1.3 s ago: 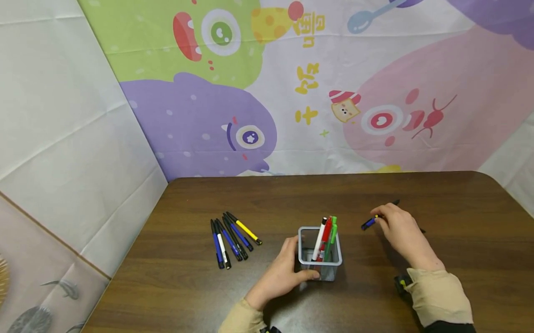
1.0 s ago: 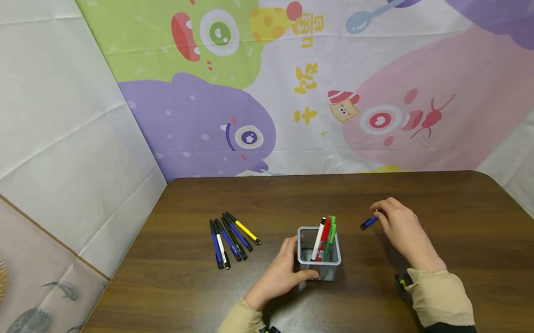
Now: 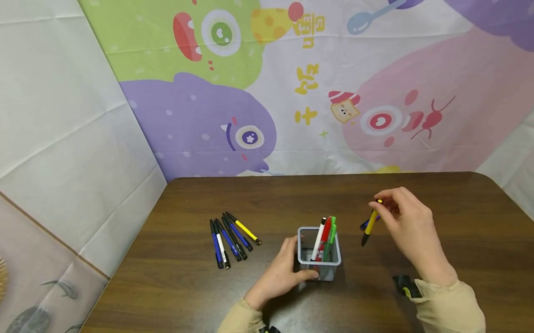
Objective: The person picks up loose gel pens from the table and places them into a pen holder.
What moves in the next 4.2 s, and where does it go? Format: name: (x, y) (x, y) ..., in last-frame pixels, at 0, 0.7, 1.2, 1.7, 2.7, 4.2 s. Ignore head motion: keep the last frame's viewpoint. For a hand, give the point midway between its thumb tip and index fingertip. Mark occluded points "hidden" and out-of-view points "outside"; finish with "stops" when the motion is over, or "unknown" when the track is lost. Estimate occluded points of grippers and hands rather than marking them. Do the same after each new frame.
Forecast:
yellow pen with black grip: (371, 223) (368, 216) (349, 229) (337, 238) (327, 243) (327, 240)
right hand: (367, 202) (380, 192) (351, 203) (334, 214) (326, 222) (331, 214)

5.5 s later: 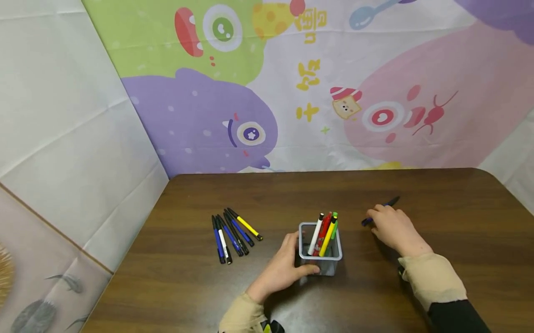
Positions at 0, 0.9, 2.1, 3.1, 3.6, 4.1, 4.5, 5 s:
blue pen with black grip: (382, 210) (383, 208) (381, 209) (360, 208) (372, 220) (364, 213) (353, 213) (333, 235)
right hand: (361, 220) (360, 218) (354, 219) (353, 210) (350, 196) (354, 187) (349, 188) (330, 213)

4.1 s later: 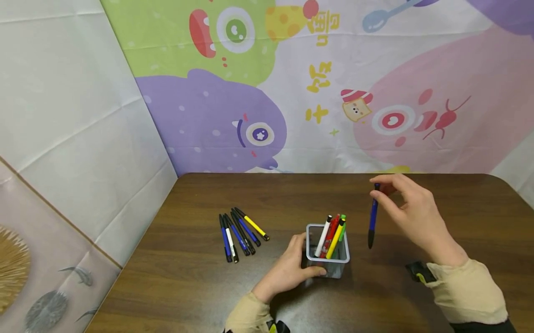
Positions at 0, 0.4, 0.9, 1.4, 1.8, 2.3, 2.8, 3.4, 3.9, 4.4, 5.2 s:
blue pen with black grip: (374, 216) (363, 215) (341, 236) (338, 243) stops
left hand: (314, 246) (314, 246) (314, 246) (314, 246) (314, 246) (314, 246) (314, 246) (314, 246) (296, 243) (266, 225) (265, 227)
right hand: (364, 189) (359, 190) (338, 214) (335, 226) (338, 224) (339, 221) (333, 240) (327, 243) stops

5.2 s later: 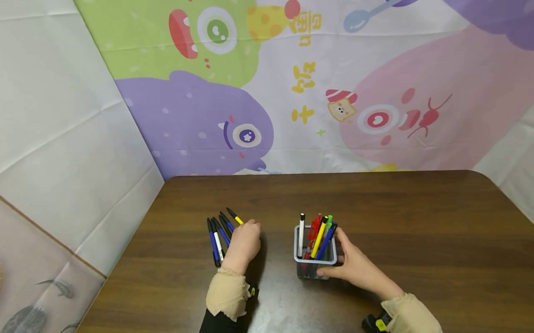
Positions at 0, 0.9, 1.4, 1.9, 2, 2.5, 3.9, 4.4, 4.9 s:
yellow pen with black grip: (241, 222) (253, 220) (262, 218) (271, 222) (275, 224) (294, 233) (309, 232) stops
left hand: (254, 230) (250, 211) (256, 199) (256, 196) (258, 197) (283, 207) (308, 221) (305, 216) (286, 219)

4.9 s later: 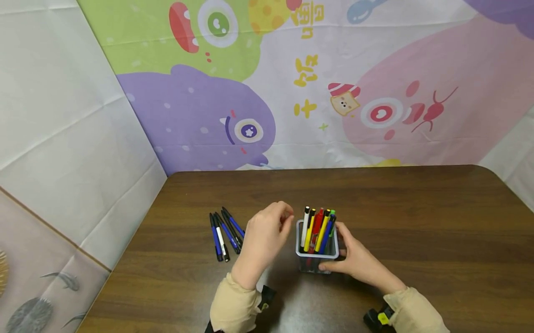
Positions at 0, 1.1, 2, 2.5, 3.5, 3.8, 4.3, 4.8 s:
blue pen with black grip: (237, 227) (237, 227) (234, 222) (234, 221) (241, 216) (243, 215) (256, 211) (292, 224)
left hand: (288, 214) (247, 231) (251, 230) (253, 225) (246, 202) (240, 193) (241, 186) (277, 195)

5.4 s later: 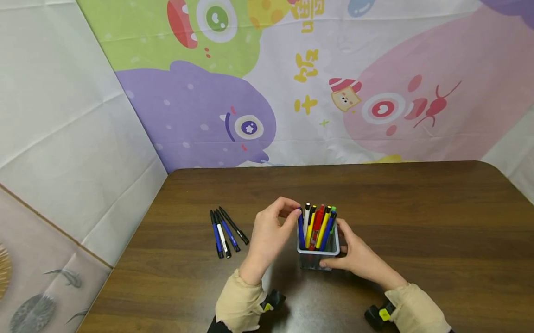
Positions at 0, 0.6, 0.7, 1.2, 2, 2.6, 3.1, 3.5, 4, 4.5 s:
left hand: (296, 206) (298, 212) (300, 212) (299, 211) (262, 221) (251, 233) (253, 235) (255, 234) (255, 231) (258, 221)

